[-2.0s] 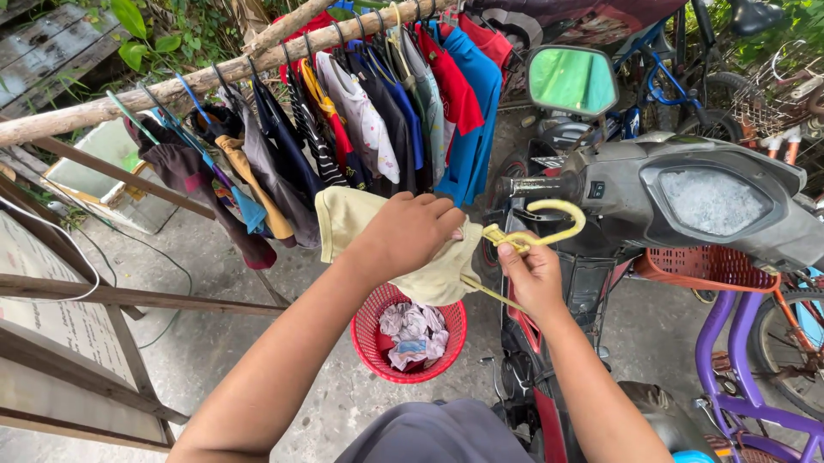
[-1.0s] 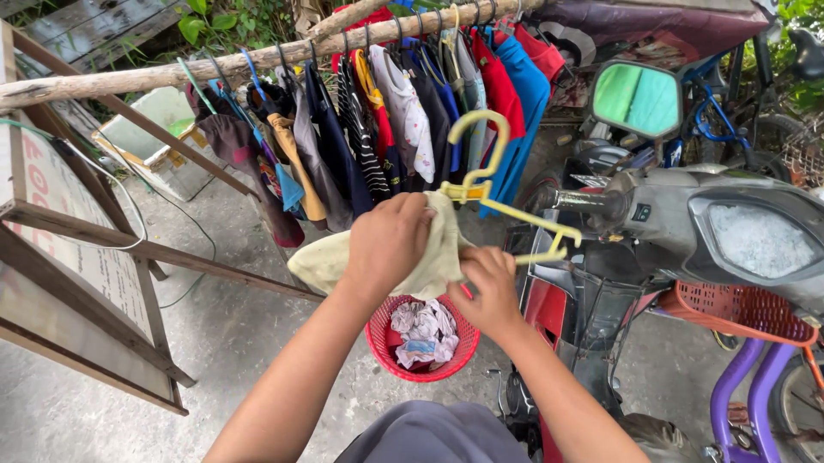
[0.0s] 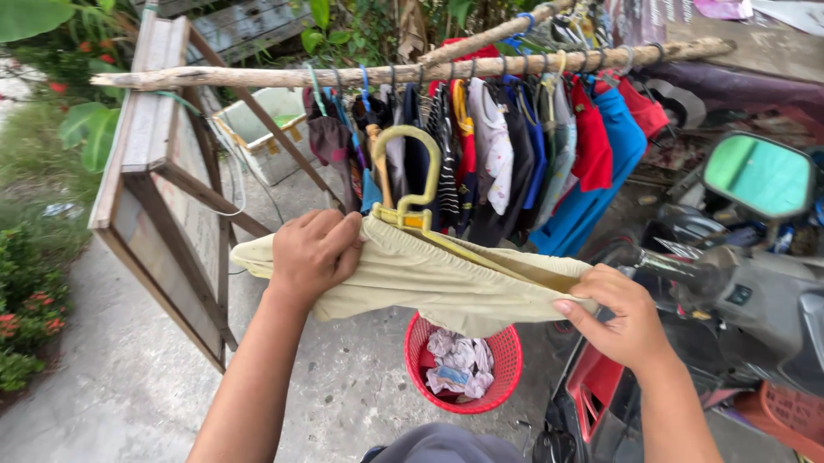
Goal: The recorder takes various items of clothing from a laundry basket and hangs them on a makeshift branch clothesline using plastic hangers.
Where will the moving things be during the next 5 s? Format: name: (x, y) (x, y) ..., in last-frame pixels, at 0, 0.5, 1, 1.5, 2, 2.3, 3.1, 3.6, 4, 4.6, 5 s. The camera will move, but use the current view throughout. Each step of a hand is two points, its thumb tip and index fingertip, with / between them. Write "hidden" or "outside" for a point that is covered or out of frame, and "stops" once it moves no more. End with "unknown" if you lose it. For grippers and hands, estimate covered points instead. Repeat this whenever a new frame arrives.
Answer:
cream shorts: (412, 280) (450, 297) (474, 268) (442, 274) (376, 258) (303, 229) (322, 205) (335, 124) (290, 101) (268, 103) (228, 106)
yellow plastic hanger: (406, 219) (466, 242) (519, 220) (493, 224) (402, 223) (364, 191) (379, 194) (341, 115) (283, 86) (263, 81) (226, 80)
left hand: (359, 236)/(360, 221) (414, 265)/(414, 249) (381, 251)/(374, 238) (311, 270)/(316, 265) (343, 266)/(334, 257) (271, 242)/(285, 245) (309, 241)/(310, 256) (305, 145)/(299, 136) (293, 137)/(296, 131) (264, 115)/(270, 115) (203, 90)/(200, 74)
right hand: (557, 306)/(571, 301) (509, 284)/(516, 258) (550, 238)/(555, 230) (522, 243)/(526, 240) (457, 245)/(464, 241) (431, 231)/(435, 231) (428, 215)/(433, 209) (412, 169)/(406, 167) (371, 151)/(369, 150) (348, 152)/(339, 137) (282, 163)/(278, 146)

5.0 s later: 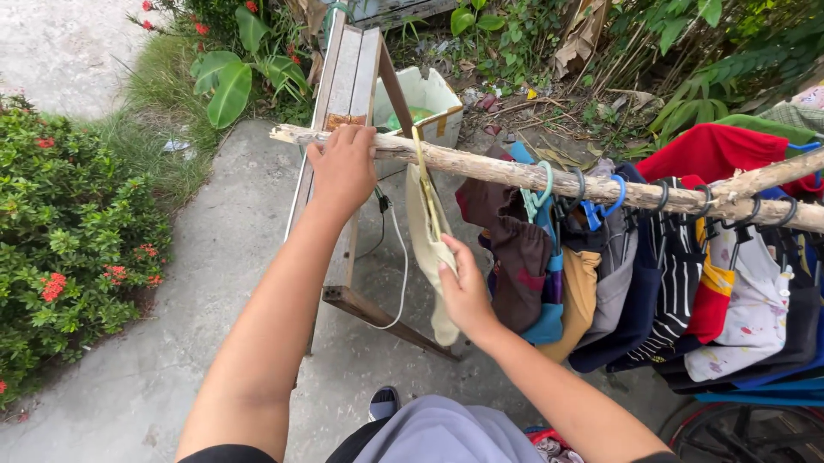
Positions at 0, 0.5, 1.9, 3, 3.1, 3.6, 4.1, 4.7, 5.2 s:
cream shorts: (430, 251) (388, 221) (403, 246) stops
yellow plastic hanger: (425, 186) (399, 173) (388, 171) stops
maroon garment on teal hanger: (515, 257) (515, 257) (493, 257) (425, 258) (428, 248) stops
turquoise printed shirt on dark hanger: (550, 264) (550, 264) (550, 264) (550, 264) (550, 264) (514, 268) (456, 263) (454, 254) (451, 261)
tan garment on blue hanger: (577, 293) (577, 293) (577, 293) (577, 293) (577, 293) (577, 293) (577, 293) (577, 293) (550, 291)
left hand: (370, 152)/(372, 131) (373, 153)/(373, 135) (383, 167)/(380, 131) (390, 173)/(394, 135) (390, 173)/(392, 134) (385, 171)/(389, 135) (382, 173)/(387, 137) (428, 188)/(438, 142) (420, 179)/(423, 138)
right hand: (439, 267)/(440, 239) (414, 257)/(417, 231) (501, 240)/(509, 223) (435, 242)/(457, 210) (471, 238)/(488, 216) (529, 250)/(534, 231) (462, 238)/(467, 211) (450, 250)/(461, 224) (549, 237)/(573, 222)

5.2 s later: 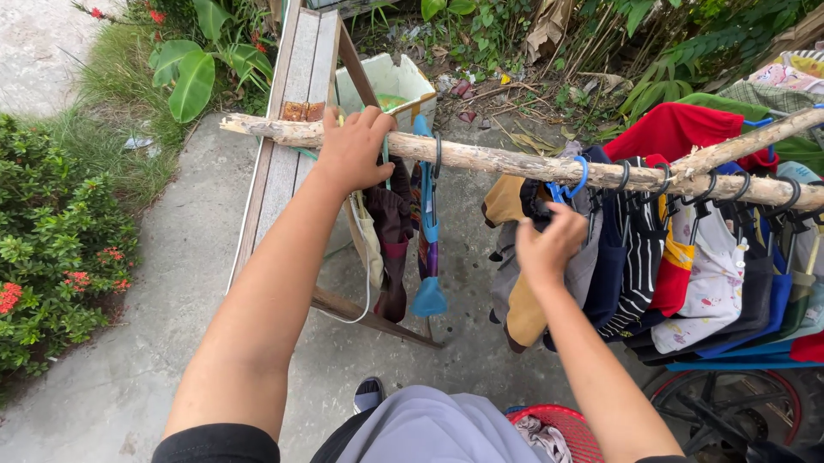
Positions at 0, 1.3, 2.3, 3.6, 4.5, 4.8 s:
tan garment on blue hanger: (525, 277) (461, 282) (456, 258) stops
black-and-white striped garment on hanger: (640, 257) (640, 257) (640, 257) (627, 272) (631, 280) (615, 352)
left hand: (391, 171)/(391, 130) (436, 175)/(430, 137) (473, 173)/(472, 135) (487, 169)/(469, 141) (489, 167)/(479, 140) (486, 168)/(476, 143)
right hand: (521, 223)/(544, 207) (456, 216)/(463, 200) (563, 225)/(608, 202) (645, 248)/(673, 234) (662, 254)/(663, 256) (634, 326)/(636, 317)

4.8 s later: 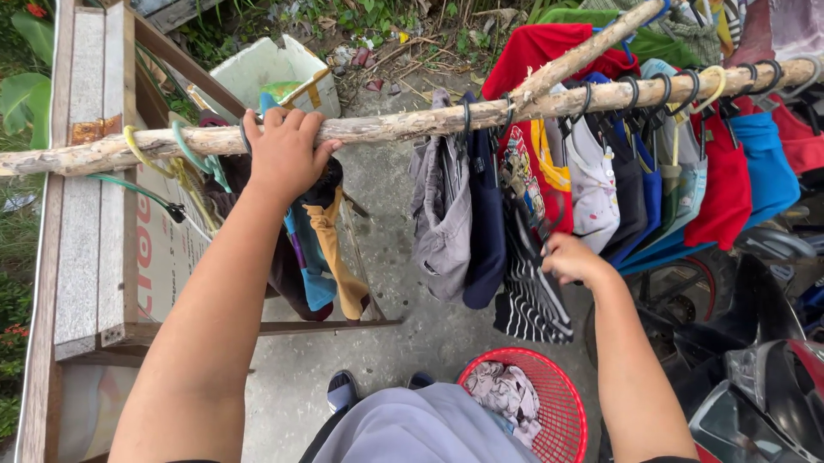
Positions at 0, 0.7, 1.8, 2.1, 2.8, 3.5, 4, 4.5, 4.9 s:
black-and-white striped garment on hanger: (532, 289) (478, 312) (432, 323) (457, 307) (392, 255) (438, 256) (441, 243) (397, 234) (359, 227)
left hand: (338, 144)/(319, 120) (337, 142)/(317, 117) (457, 244)/(458, 205) (371, 239)/(365, 220) (355, 187)/(354, 179) (382, 183)/(378, 160) (386, 202)/(379, 170) (377, 158)/(374, 151) (355, 134)/(348, 105)
right hand: (544, 260)/(546, 250) (505, 347)/(491, 335) (476, 315)/(467, 307) (434, 262)/(434, 251) (412, 232)/(406, 216) (459, 247)/(459, 232) (473, 231)/(478, 212) (422, 219)/(420, 193) (373, 208)/(370, 174)

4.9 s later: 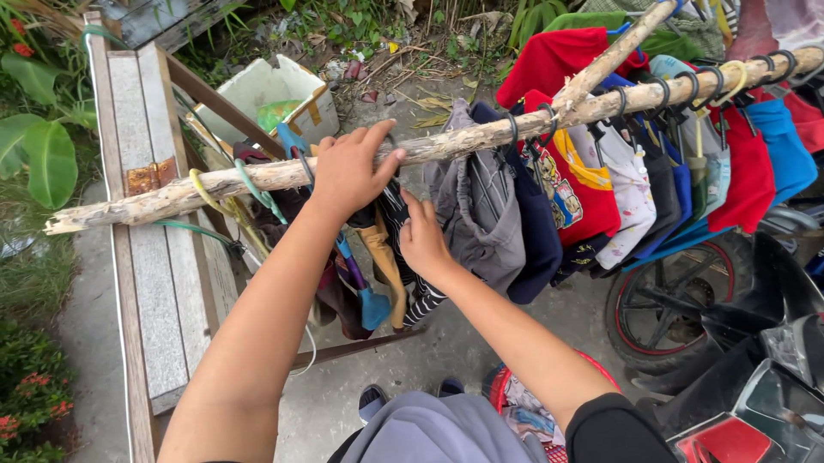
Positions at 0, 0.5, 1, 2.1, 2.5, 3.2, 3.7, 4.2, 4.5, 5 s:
black-and-white striped garment on hanger: (402, 244) (410, 238) (415, 255) stops
navy shirt on black hanger: (536, 231) (536, 231) (527, 222) (550, 224) (548, 227) (528, 194) stops
grey shorts on black hanger: (476, 219) (476, 219) (476, 219) (476, 219) (476, 219) (478, 223) (501, 227) (511, 225) (470, 226) (470, 226)
left hand: (399, 153)/(388, 125) (402, 159)/(389, 130) (448, 165)/(444, 127) (448, 153)/(469, 128) (447, 154)/(468, 128) (448, 154)/(467, 127) (448, 156)/(467, 130) (448, 163)/(470, 136) (478, 218)/(498, 188) (480, 290)/(497, 265)
right hand: (410, 223)/(405, 190) (423, 263)/(431, 237) (530, 207)/(540, 187) (580, 205)/(584, 201) (575, 188)/(583, 164) (487, 201)/(514, 161) (536, 195)/(538, 164) (528, 219)/(559, 175) (543, 238)/(552, 212) (544, 281)/(546, 269)

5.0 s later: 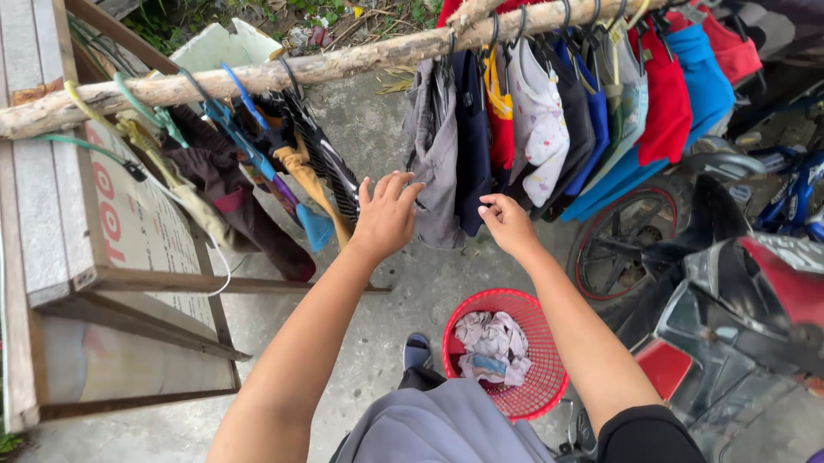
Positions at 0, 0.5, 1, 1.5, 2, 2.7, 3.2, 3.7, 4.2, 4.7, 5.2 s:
left hand: (408, 214)/(421, 186) (420, 319)/(423, 282) (490, 388)/(492, 352) (607, 462)/(614, 427) outside outside outside outside outside outside outside
right hand: (480, 210)/(483, 200) (511, 307)/(512, 293) (583, 382)/(584, 366) outside/(677, 448) outside outside outside outside outside outside outside

